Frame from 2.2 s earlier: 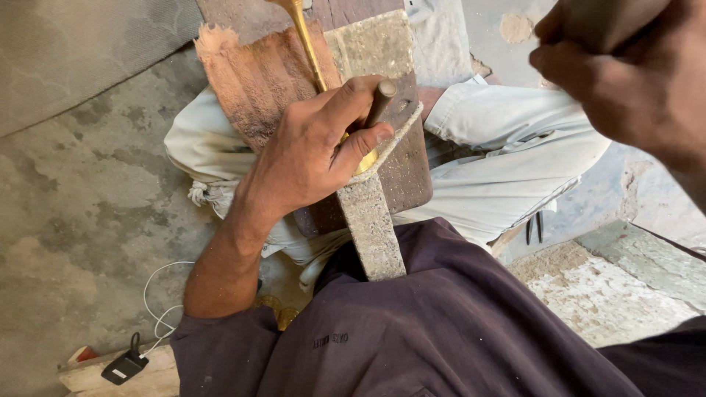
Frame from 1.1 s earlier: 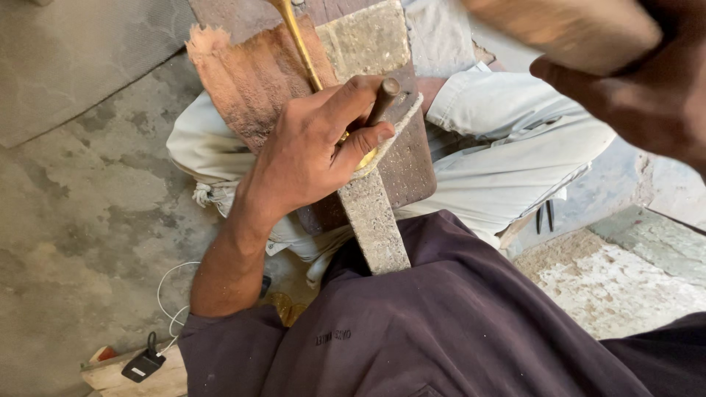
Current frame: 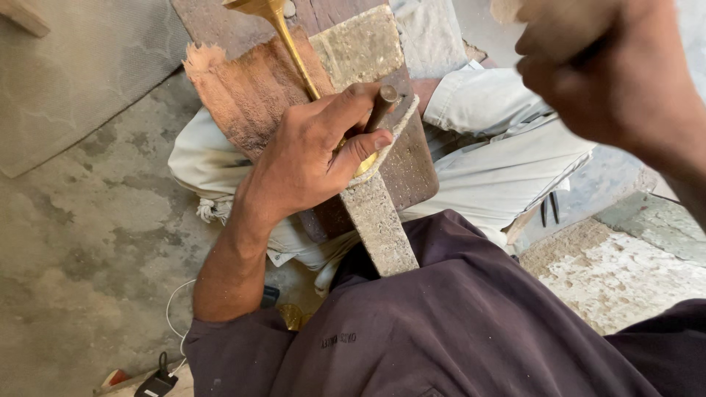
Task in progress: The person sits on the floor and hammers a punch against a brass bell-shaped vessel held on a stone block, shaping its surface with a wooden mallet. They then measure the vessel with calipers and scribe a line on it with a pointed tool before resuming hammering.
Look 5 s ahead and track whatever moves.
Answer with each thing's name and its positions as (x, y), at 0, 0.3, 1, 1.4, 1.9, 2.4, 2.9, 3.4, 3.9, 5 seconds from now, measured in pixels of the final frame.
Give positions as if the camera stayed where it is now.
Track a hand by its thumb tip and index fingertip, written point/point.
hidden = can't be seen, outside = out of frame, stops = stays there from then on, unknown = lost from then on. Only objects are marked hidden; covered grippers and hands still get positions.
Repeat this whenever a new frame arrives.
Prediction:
metal engraving punch: (378, 112) (375, 121) (384, 118) (383, 122) (372, 128) (316, 216) (362, 261) (359, 249) (281, 217) (333, 137)
flat wooden mallet stick: (574, 24) (526, 50) (537, 36) (586, 31) (551, 76) (486, 149) (486, 160) (483, 160) (487, 141) outside
left hand: (392, 140)/(376, 114) (394, 141)/(385, 115) (392, 145)/(388, 112) (390, 148)/(384, 121) (385, 151)/(381, 110) (338, 216)/(322, 199) (388, 267)/(373, 252) (383, 256)/(367, 242) (306, 213)/(287, 198) (365, 153)/(329, 119)
right hand: (529, 56)/(520, 35) (519, 67)/(530, 55) (521, 66)/(516, 31) (523, 56)/(526, 19) (521, 93)/(542, 57) (467, 163)/(486, 141) (465, 175)/(483, 152) (463, 174)/(482, 151) (466, 158)/(481, 139) outside

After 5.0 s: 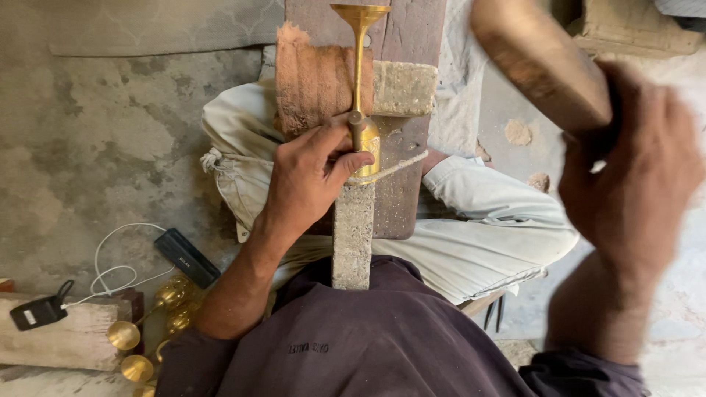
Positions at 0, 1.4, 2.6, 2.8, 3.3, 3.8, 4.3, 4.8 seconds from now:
metal engraving punch: (356, 132) (354, 138) (353, 142) (353, 145) (341, 139) (340, 136) (340, 143) (334, 133)
flat wooden mallet stick: (579, 97) (520, 103) (492, 124) (486, 127) (516, 86) (491, 73) (467, 101) (472, 88)
left hand: (374, 158)/(361, 117) (369, 159)/(358, 131) (367, 162)/(357, 136) (368, 163)/(352, 145) (363, 159)/(347, 140) (361, 157)/(343, 134) (361, 157)/(343, 137) (356, 149)/(342, 137)
right hand: (585, 126)/(619, 73) (541, 128)/(529, 77) (539, 136)/(528, 92) (544, 130)/(525, 93) (525, 114)/(521, 46) (520, 87)/(496, 28) (521, 106)/(493, 49) (521, 110)/(496, 47)

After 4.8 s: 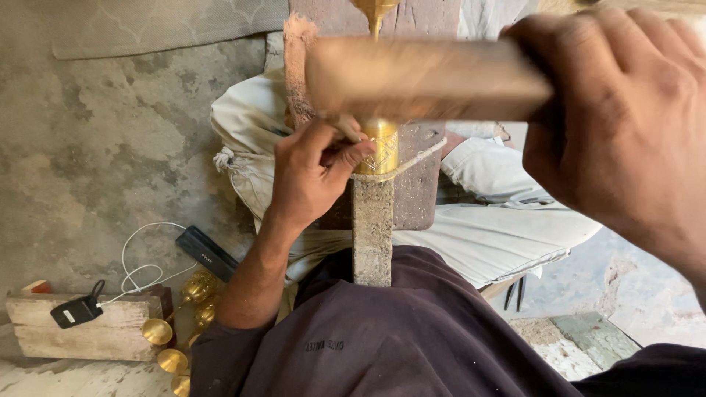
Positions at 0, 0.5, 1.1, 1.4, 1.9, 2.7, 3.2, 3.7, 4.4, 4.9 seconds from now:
metal engraving punch: (350, 131) (350, 127) (351, 125) (351, 129) (353, 132) (342, 132) (339, 164) (303, 170) (378, 115) (407, 112)
flat wooden mallet stick: (502, 81) (551, 24) (500, 29) (487, 77) (480, 90) (532, 151) (521, 216) (516, 214) (529, 180) (547, 104)
left hand: (374, 147)/(359, 135) (374, 147)/(358, 129) (374, 147)/(360, 133) (375, 148)/(353, 140) (371, 149)/(354, 133) (365, 150)/(350, 133) (361, 179)/(346, 167) (329, 184)/(311, 168) (396, 135)/(387, 99) (410, 138)/(408, 101)
right hand: (557, 101)/(531, 35) (495, 69)/outside (542, 43)/(517, 7) (518, 62)/(527, 32) (526, 67)/(511, 29) (535, 179)/(543, 137) (505, 227)/(525, 208) (503, 227)/(525, 204) (498, 193)/(527, 178) (558, 113)/(578, 62)

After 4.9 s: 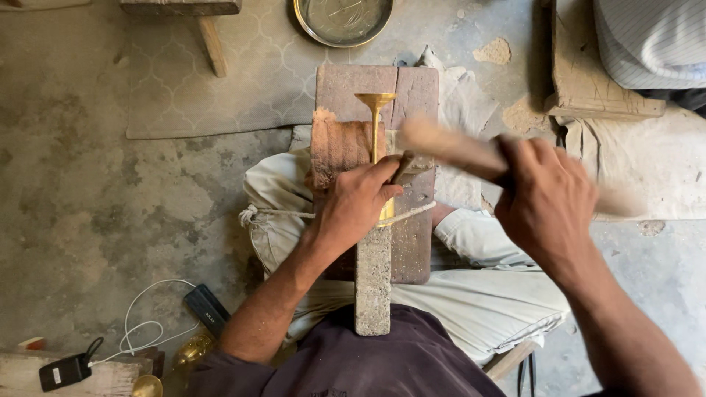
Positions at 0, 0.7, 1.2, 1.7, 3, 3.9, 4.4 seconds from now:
metal engraving punch: (400, 170) (391, 170) (376, 182) (367, 169) (383, 179) stops
flat wooden mallet stick: (502, 163) (511, 146) (500, 158) (512, 144) (508, 147) (508, 161) (496, 159)
left hand: (404, 190)/(401, 162) (399, 189)/(390, 158) (391, 192)/(378, 182) (384, 186)/(372, 173) (394, 194)/(379, 177) (395, 200)/(380, 178) (393, 201)/(381, 175)
right hand: (512, 170)/(516, 134) (523, 147)/(517, 119) (513, 149)/(500, 122) (528, 161)/(522, 120) (508, 146)/(501, 129) (526, 158)/(518, 145) (511, 165)/(504, 148)

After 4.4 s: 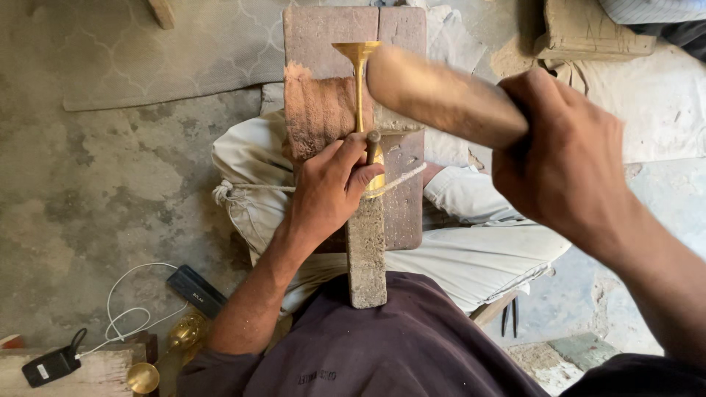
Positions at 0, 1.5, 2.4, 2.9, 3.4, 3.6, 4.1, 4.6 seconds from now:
metal engraving punch: (372, 149) (365, 142) (365, 148) (366, 154) (341, 137) (346, 139) (358, 138) (378, 151)
flat wooden mallet stick: (499, 118) (497, 102) (502, 119) (499, 132) (497, 98) (499, 67) (492, 78) (551, 105)
left hand: (384, 170)/(368, 142) (377, 165)/(365, 137) (378, 171)/(366, 141) (379, 173)/(364, 148) (360, 156)/(349, 142) (364, 159)/(350, 142) (368, 160)/(357, 140) (356, 159)/(377, 142)
right hand: (515, 123)/(508, 104) (508, 111)/(510, 70) (507, 120)/(507, 107) (507, 127)/(503, 98) (534, 105)/(515, 86) (492, 106)/(483, 71) (507, 107)/(491, 75) (504, 133)/(506, 123)

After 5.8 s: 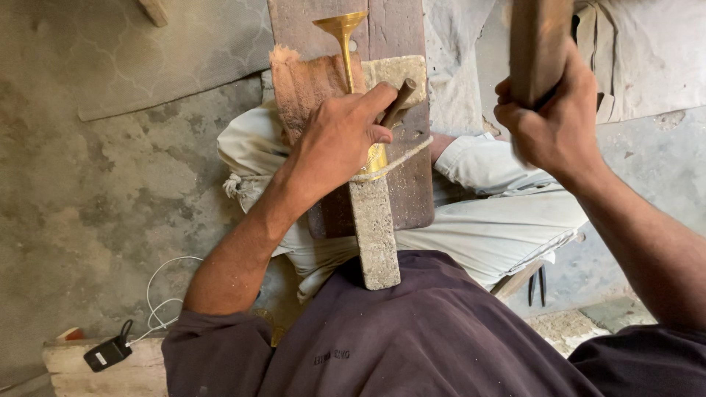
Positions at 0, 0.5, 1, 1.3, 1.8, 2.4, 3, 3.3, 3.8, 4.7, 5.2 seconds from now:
metal engraving punch: (397, 104) (397, 110) (383, 120) (318, 120) (325, 130) (330, 130) (330, 126) (330, 124) (339, 122) (387, 107) (376, 103)
flat wooden mallet stick: (537, 72) (531, 68) (508, 89) (509, 76) (376, 58) (412, 31) (444, 81) (432, 54) (479, 64) (568, 81) (515, 81)
left hand: (379, 124)/(388, 104) (372, 129)/(389, 106) (379, 137)/(376, 118) (340, 128)/(325, 119) (347, 134)/(333, 132) (356, 139)/(340, 145) (354, 132)/(337, 126) (353, 127)/(333, 135) (360, 130)/(345, 134) (384, 129)/(381, 106) (378, 127)/(366, 109)
right hand: (511, 105)/(517, 80) (514, 100)/(522, 65) (521, 90)/(521, 69) (541, 86)/(531, 67) (442, 36)/(435, 33) (423, 42)/(424, 32) (508, 73)/(495, 57) (494, 66)/(485, 41) unknown

